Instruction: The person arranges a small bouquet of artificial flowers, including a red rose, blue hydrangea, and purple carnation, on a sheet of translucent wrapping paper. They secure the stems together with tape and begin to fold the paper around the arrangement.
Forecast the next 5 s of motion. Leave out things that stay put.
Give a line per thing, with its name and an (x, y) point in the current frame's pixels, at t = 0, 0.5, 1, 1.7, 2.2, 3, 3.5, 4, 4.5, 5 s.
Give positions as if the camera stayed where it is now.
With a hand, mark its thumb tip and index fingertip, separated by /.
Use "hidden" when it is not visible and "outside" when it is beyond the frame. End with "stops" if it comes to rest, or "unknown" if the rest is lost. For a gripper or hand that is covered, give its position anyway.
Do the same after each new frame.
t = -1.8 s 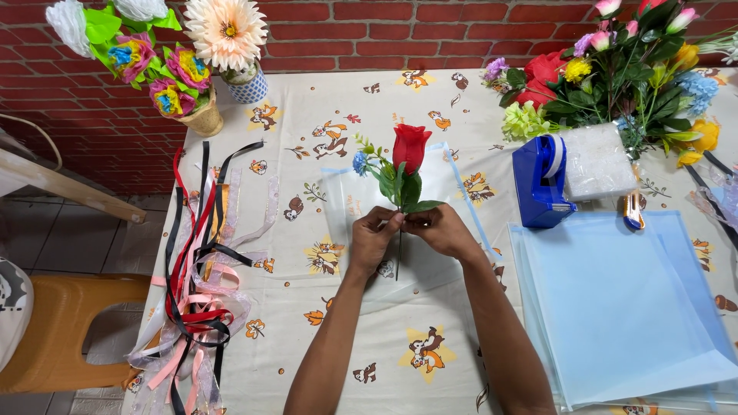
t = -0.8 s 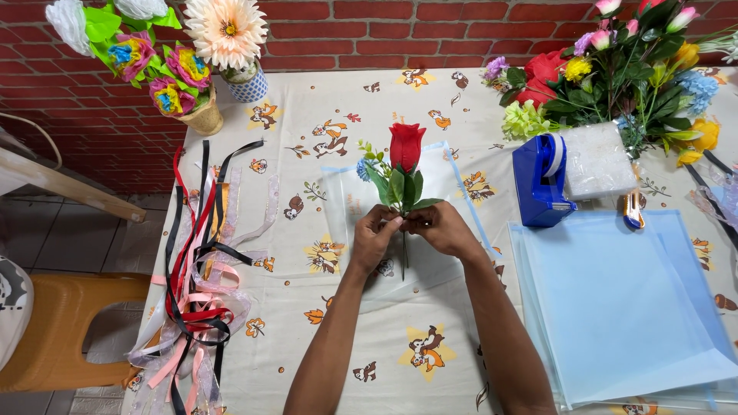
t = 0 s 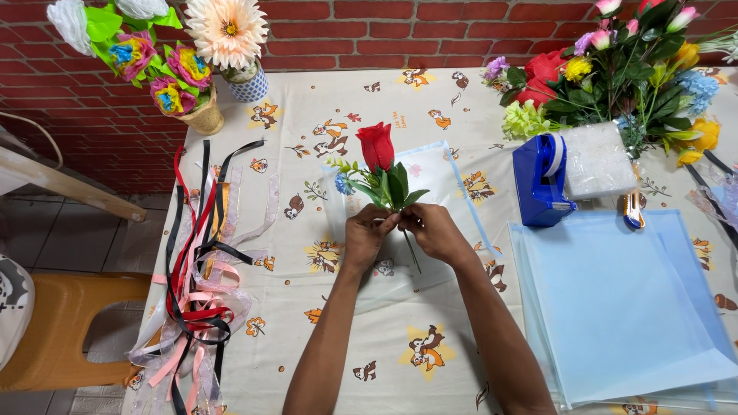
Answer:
purple carnation stem: (502, 75) (502, 75) (502, 75) (502, 75) (502, 75) (504, 64) (505, 65) (504, 62) (482, 33) (440, 138)
left hand: (399, 216)/(394, 214) (402, 216)/(398, 212) (395, 214)/(390, 209) (395, 212)/(369, 198) (399, 210)/(376, 200) stops
right hand: (401, 224)/(398, 225) (402, 219)/(410, 206) (394, 226)/(404, 209) (408, 232)/(410, 210) (534, 94)/(530, 94) (545, 96)/(547, 91) (557, 92)/(554, 96) (548, 98)/(539, 91) (516, 58)/(520, 57) (434, 184)/(431, 181)

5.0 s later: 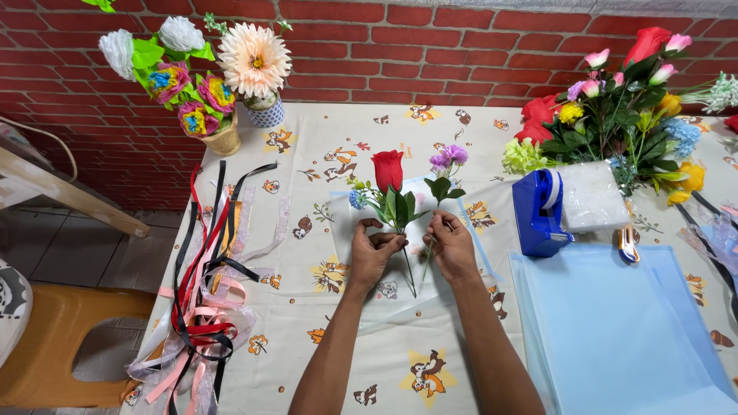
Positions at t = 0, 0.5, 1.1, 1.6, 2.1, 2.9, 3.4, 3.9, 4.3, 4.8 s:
purple carnation stem: (445, 175) (421, 182) (419, 186) (419, 189) (402, 179) (410, 182) stops
left hand: (403, 238)/(382, 226) (407, 240)/(386, 227) (413, 245)/(393, 227) (412, 247)/(386, 231) (394, 237)/(365, 230) (397, 241)/(369, 229) (399, 240)/(371, 228) (398, 238)/(374, 225) (399, 242)/(371, 227) (398, 237)/(367, 226)
right hand: (437, 217)/(434, 213) (410, 228)/(409, 225) (411, 233)/(412, 233) (409, 234)/(415, 235) (398, 258)/(399, 253) (393, 265)/(393, 263) (395, 263)/(397, 261) (392, 256)/(392, 255) (390, 261)/(390, 258) (387, 262)/(389, 259)

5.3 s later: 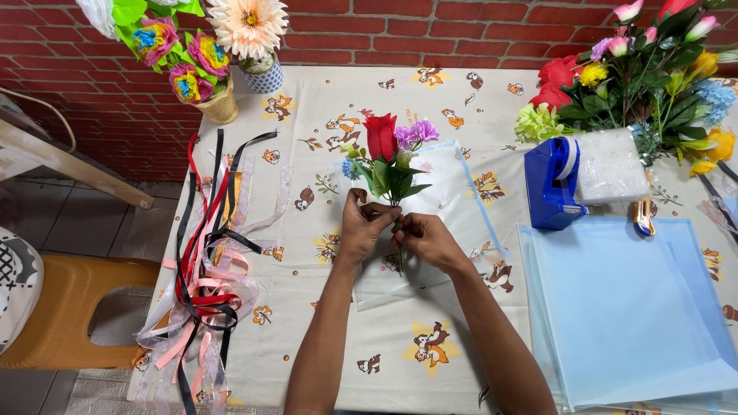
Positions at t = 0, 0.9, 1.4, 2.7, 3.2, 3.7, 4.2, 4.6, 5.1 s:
red rose bouquet with blue hydrangea: (387, 173) (411, 172) (409, 172) (419, 178) stops
purple carnation stem: (413, 148) (441, 151) (434, 145) (446, 154) stops
strip of clear tape: hidden hidden hidden (571, 185) (574, 190) (572, 193) (573, 195) (575, 198) (576, 204)
left hand: (401, 212)/(367, 200) (423, 211)/(386, 199) (418, 210)/(386, 199) (429, 217)/(397, 203) stops
right hand: (393, 237)/(395, 237) (402, 251)/(406, 252) (420, 260)/(418, 244) (573, 194)/(574, 195) (576, 198)/(579, 207) (571, 209)/(573, 211) (577, 207)/(577, 208) (580, 213)/(579, 216) (583, 213)/(586, 214)

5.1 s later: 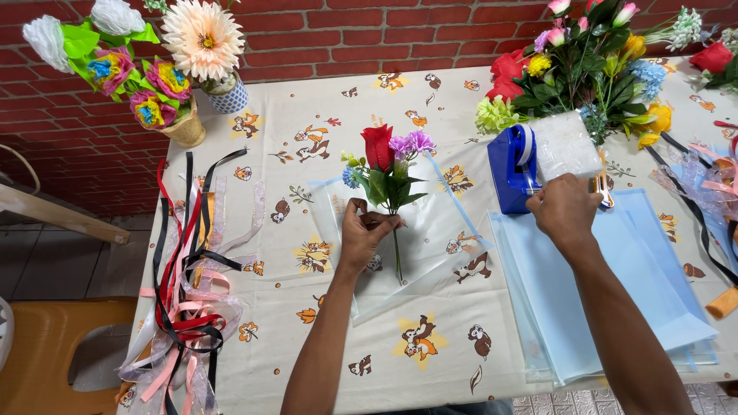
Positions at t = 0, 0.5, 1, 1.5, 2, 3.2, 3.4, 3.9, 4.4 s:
strip of clear tape: (534, 191) (523, 205) (414, 224) (404, 226) (399, 229) (395, 234) hidden hidden hidden
right hand: (542, 199)/(544, 199) (517, 207)/(519, 205) (419, 245)/(414, 211) (410, 233)/(409, 220) (400, 231)/(405, 221) (398, 239)/(418, 213) (399, 241)/(401, 233) (387, 241)/(388, 234) (389, 240)/(392, 236)

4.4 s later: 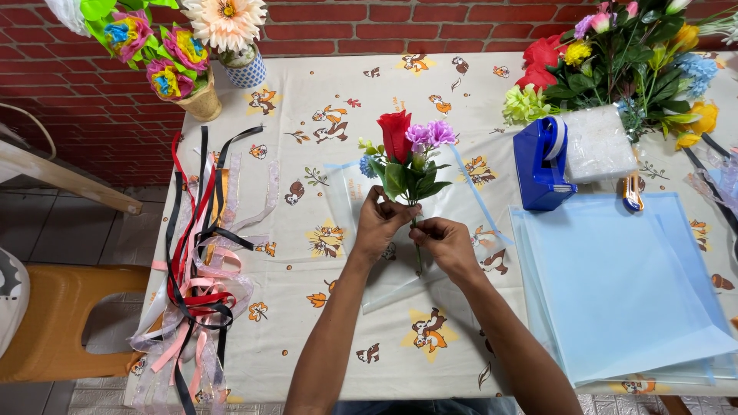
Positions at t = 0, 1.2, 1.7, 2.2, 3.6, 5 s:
purple carnation stem: (428, 148) (425, 144) (427, 145) (421, 143) (417, 145) (406, 142)

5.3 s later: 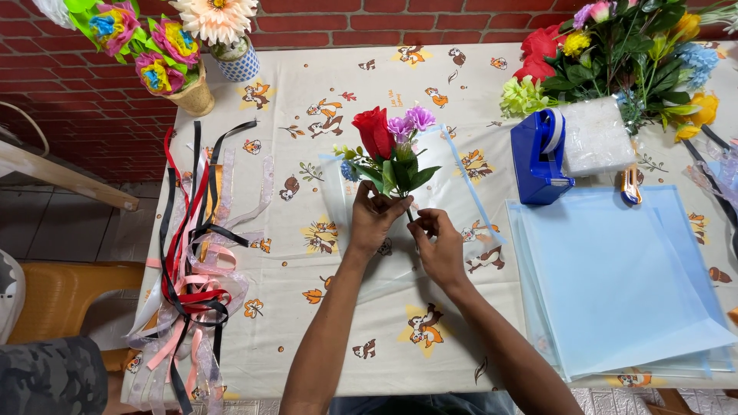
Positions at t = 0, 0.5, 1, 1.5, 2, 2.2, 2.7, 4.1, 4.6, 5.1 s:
red rose bouquet with blue hydrangea: (390, 167) (399, 170) (401, 173) (403, 174) (407, 177) (408, 179) (403, 177) (395, 171) (393, 170) (388, 169)
purple carnation stem: (408, 136) (420, 138) (422, 141) (425, 142) (428, 145) (430, 149) (426, 146) (417, 139) (415, 139) (406, 135)
left hand: (412, 201)/(381, 193) (417, 207)/(388, 193) (415, 219)/(402, 185) (417, 221)/(403, 182) (416, 225)/(407, 187) (415, 227)/(409, 188) (413, 225)/(404, 190) (416, 205)/(385, 191) (416, 202)/(383, 191) (413, 199)/(386, 186)
right hand: (411, 226)/(420, 216) (410, 236)/(404, 227) (414, 242)/(404, 238) (415, 244)/(406, 232) (415, 249)/(405, 239) (415, 252)/(405, 244) (409, 248)/(404, 240) (401, 230)/(400, 218) (405, 228)/(398, 220) (407, 225)/(413, 213)

